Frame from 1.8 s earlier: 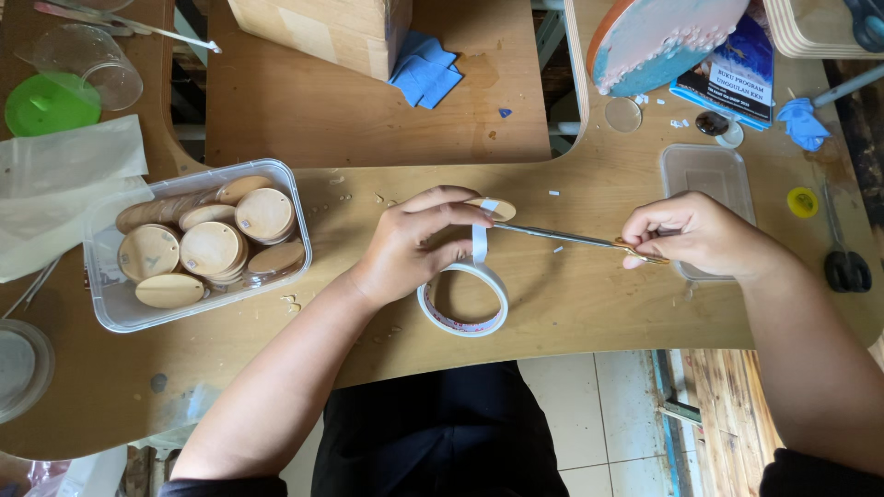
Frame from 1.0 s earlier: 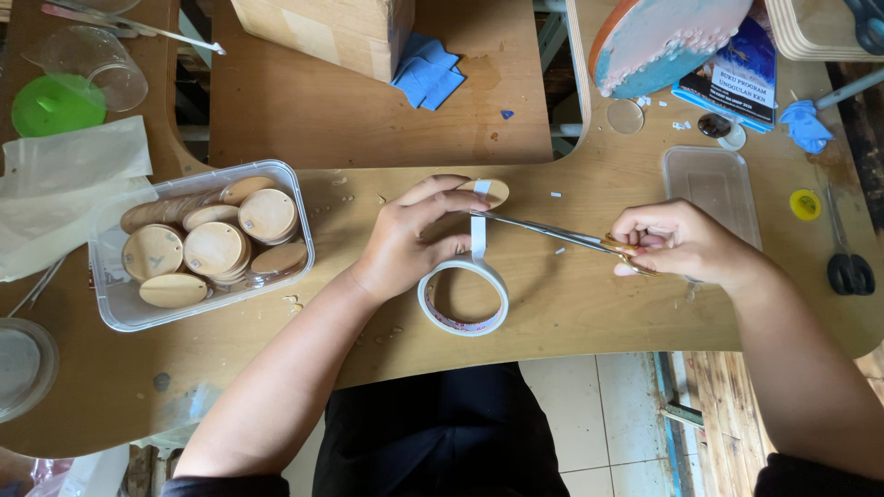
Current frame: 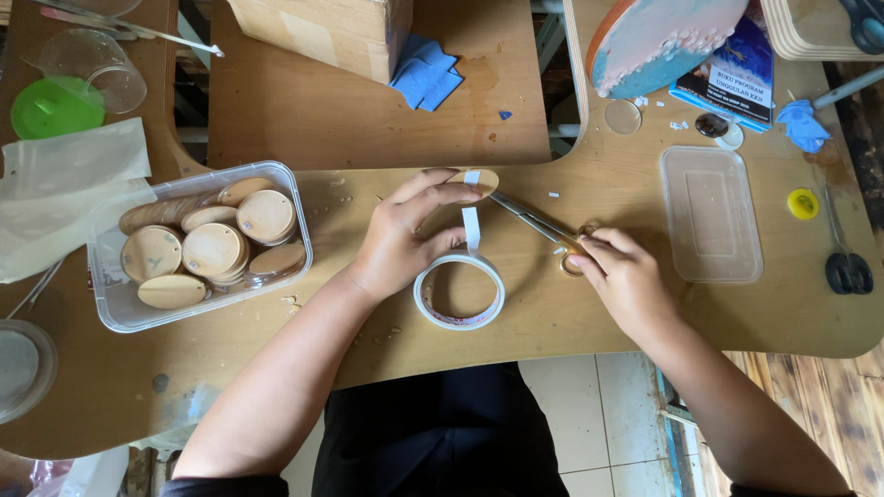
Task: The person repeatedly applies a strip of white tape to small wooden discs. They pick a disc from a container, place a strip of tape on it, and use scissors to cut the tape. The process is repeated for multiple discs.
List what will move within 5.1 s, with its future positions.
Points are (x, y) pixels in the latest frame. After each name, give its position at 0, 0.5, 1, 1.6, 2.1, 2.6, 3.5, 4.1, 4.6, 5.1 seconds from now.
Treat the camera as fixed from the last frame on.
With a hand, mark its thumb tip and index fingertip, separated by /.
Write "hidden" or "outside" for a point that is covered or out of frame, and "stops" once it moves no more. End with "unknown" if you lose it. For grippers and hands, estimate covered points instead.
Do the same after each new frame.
gold-handled scissors: (548, 229) (514, 213) stops
roll of white tape: (459, 290) (459, 291) (495, 262) (492, 243) (484, 245) stops
wooden disc with white tape strip: (472, 184) (473, 182) (464, 173) (446, 166) (452, 170) (460, 189) (457, 186) (456, 186) (451, 178) (441, 180)
left hand: (473, 230)/(476, 194) (471, 229)/(474, 195) (458, 208)/(466, 183) (421, 188)/(450, 175) (427, 178)/(441, 155) (440, 193)/(429, 156) (436, 191)/(428, 159) (435, 189)/(430, 160) (431, 183)/(433, 157) (422, 179)/(421, 161)
right hand: (574, 257)/(578, 241) (515, 288)/(509, 250) (514, 300)/(516, 280) (504, 280)/(499, 286) (503, 252)/(495, 243) (461, 163)/(457, 157) (455, 194)/(454, 160) (457, 204)/(457, 158) (476, 172)/(469, 161) (484, 165)/(471, 154)

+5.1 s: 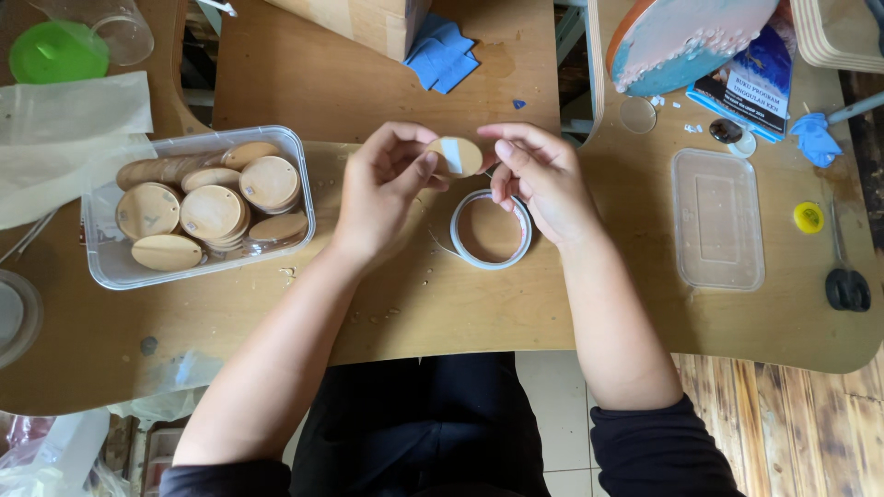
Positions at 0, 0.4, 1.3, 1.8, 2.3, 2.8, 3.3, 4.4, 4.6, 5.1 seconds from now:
wooden disc with white tape strip: (453, 157) (299, 191) (266, 234) (266, 212) (271, 211) (271, 208) (269, 219) (266, 228) stops
left hand: (433, 155)/(434, 136) (276, 199)/(265, 189) (267, 252)/(279, 225) (257, 232)/(263, 199) (256, 240)/(267, 222) (248, 228)/(264, 215) (259, 233)/(260, 217) (246, 227)/(256, 218) (242, 225)/(253, 216) (253, 227)/(254, 210)
right hand: (498, 146)/(484, 135) (513, 134)/(494, 126) (505, 142)/(489, 125) stops

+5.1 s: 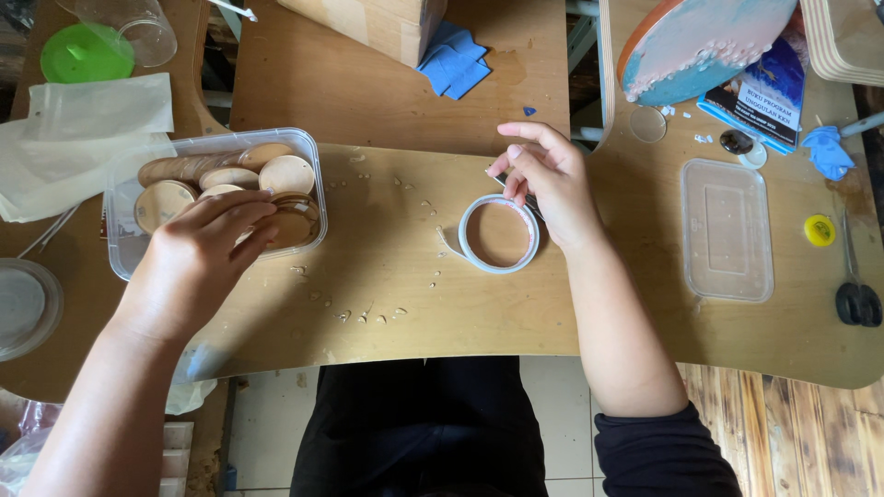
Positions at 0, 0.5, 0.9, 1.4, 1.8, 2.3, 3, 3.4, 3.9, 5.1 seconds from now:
wooden disc with white tape strip: (283, 226) (283, 231) (284, 234) (273, 241) (276, 245) (267, 228) (262, 225) (276, 236) (273, 234) (254, 212)
left hand: (269, 225)/(270, 208) (264, 229)/(266, 219) (256, 241)/(256, 231) (229, 251)/(250, 232) (230, 260)/(258, 242) (243, 227)/(239, 218) (241, 234)/(242, 208) (247, 241)/(252, 250) (246, 244)/(255, 261) (242, 226)/(244, 232)

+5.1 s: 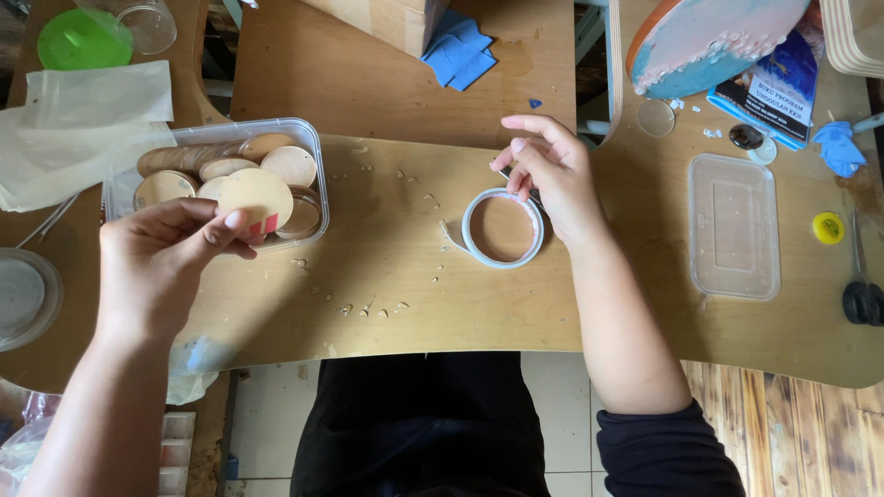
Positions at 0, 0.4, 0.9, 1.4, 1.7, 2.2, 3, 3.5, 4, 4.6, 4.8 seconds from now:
wooden disc with white tape strip: (256, 202) (262, 202) (279, 227) (282, 223) (282, 221) (264, 220) (281, 231) (280, 222) (277, 212) (260, 198) (323, 271)
left hand: (244, 216)/(245, 222) (246, 214)/(253, 219) (263, 231)/(258, 226) (250, 258)/(263, 243) (255, 256)/(265, 236) (243, 233)/(240, 214) (253, 235)/(260, 239) (249, 224)/(248, 217) (261, 220)/(247, 215) (244, 218)/(241, 205) (296, 257)/(299, 254)

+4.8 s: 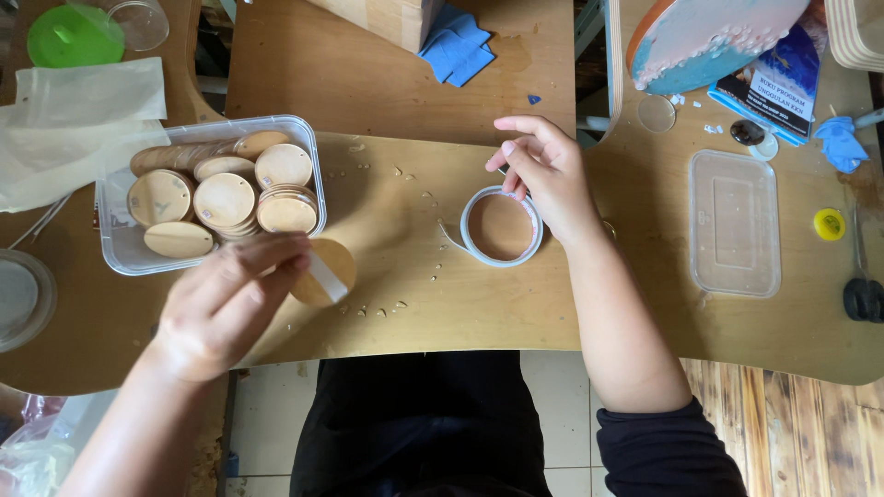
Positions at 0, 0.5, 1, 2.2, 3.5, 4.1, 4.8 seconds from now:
wooden disc with white tape strip: (320, 272) (399, 290) (421, 302) (424, 236) (287, 216) (286, 223) (286, 223)
wooden disc with small hole: (283, 166) (283, 166) (283, 166) (283, 166) (283, 166) (281, 168) (315, 197)
left hand: (293, 258)/(296, 255) (376, 272)/(364, 292) (389, 289)/(404, 294) (401, 236)/(409, 227) (276, 221)/(271, 199) (280, 206)/(279, 165) (305, 216)/(292, 197)
right hand: (507, 143)/(495, 129) (499, 152)/(490, 132) (492, 163)/(482, 142) (448, 228)/(443, 231) (466, 186)/(458, 189) stops

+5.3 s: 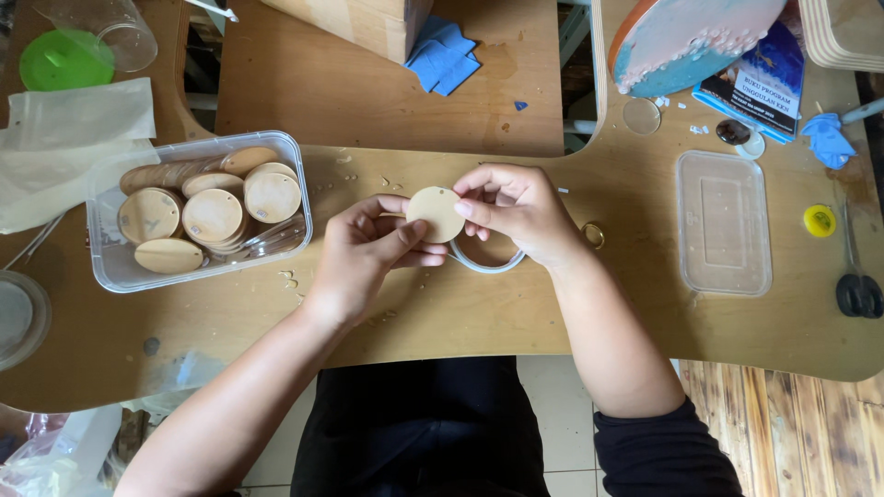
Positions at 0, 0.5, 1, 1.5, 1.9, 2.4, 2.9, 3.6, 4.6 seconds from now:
wooden disc with small hole: (435, 214) (448, 210) (440, 223) (443, 215) (442, 214) (440, 214) (441, 214) (441, 211) (472, 220)
wooden disc with small hole: hidden hidden hidden hidden hidden hidden hidden (244, 254) (431, 222)
left hand: (422, 223)/(423, 212) (446, 221)/(444, 209) (437, 232)/(435, 214) (250, 243)/(246, 229) (265, 247)/(267, 221) (256, 255)/(265, 242) (257, 242)/(260, 218) (240, 278)/(248, 259) (419, 220)/(414, 213)

